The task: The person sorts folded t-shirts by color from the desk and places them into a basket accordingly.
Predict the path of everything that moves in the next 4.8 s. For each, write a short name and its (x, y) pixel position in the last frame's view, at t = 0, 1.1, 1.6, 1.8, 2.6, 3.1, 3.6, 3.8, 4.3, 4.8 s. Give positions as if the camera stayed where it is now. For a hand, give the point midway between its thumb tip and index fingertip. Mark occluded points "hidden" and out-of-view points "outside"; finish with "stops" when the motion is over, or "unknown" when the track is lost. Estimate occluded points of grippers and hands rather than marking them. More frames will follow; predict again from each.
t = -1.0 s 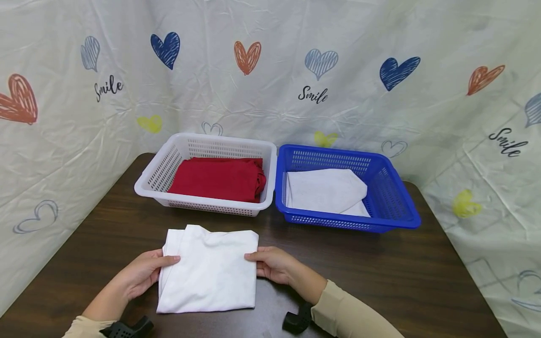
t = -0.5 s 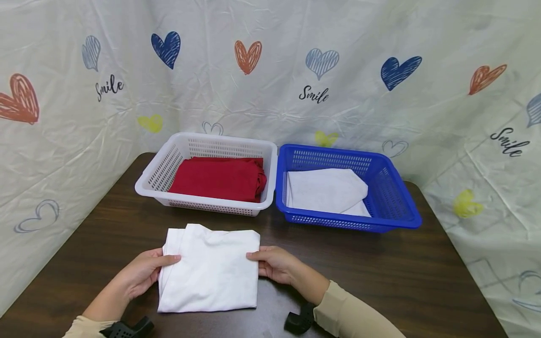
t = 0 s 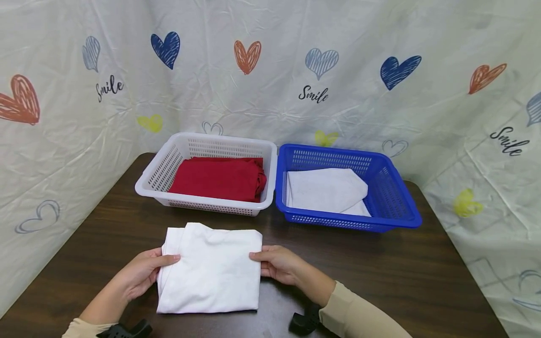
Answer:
folded white t-shirt: (211, 269) (216, 263) (220, 260) (222, 259) (230, 246) (238, 238) (245, 232) (247, 231) (259, 218) (272, 208)
left hand: (187, 256) (192, 246) (194, 242) (196, 240) (202, 227) (210, 218) (218, 212) (220, 209) (230, 199) (243, 188)
right hand: (254, 256) (265, 250) (270, 245) (271, 244) (279, 233) (287, 228) (293, 222) (296, 220) (306, 210) (320, 199)

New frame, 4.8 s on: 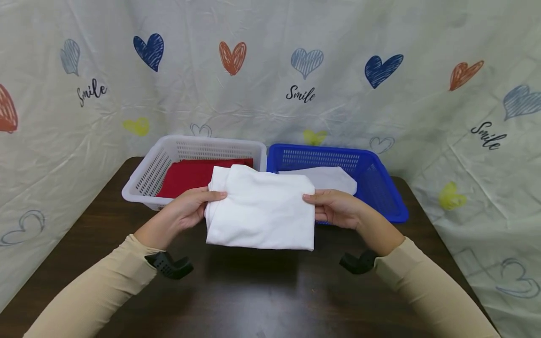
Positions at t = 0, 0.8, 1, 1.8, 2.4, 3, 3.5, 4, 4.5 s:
folded white t-shirt: (261, 208) (280, 188) (284, 184) (304, 172) (312, 166) (320, 163) (324, 164) (326, 169) (328, 174)
left hand: (232, 189) (252, 173) (256, 169) (276, 159) (286, 155) (295, 152) (301, 154) (304, 158) (307, 163)
right hand: (309, 198) (326, 177) (330, 172) (348, 163) (356, 157) (361, 154) (365, 156) (364, 160) (364, 166)

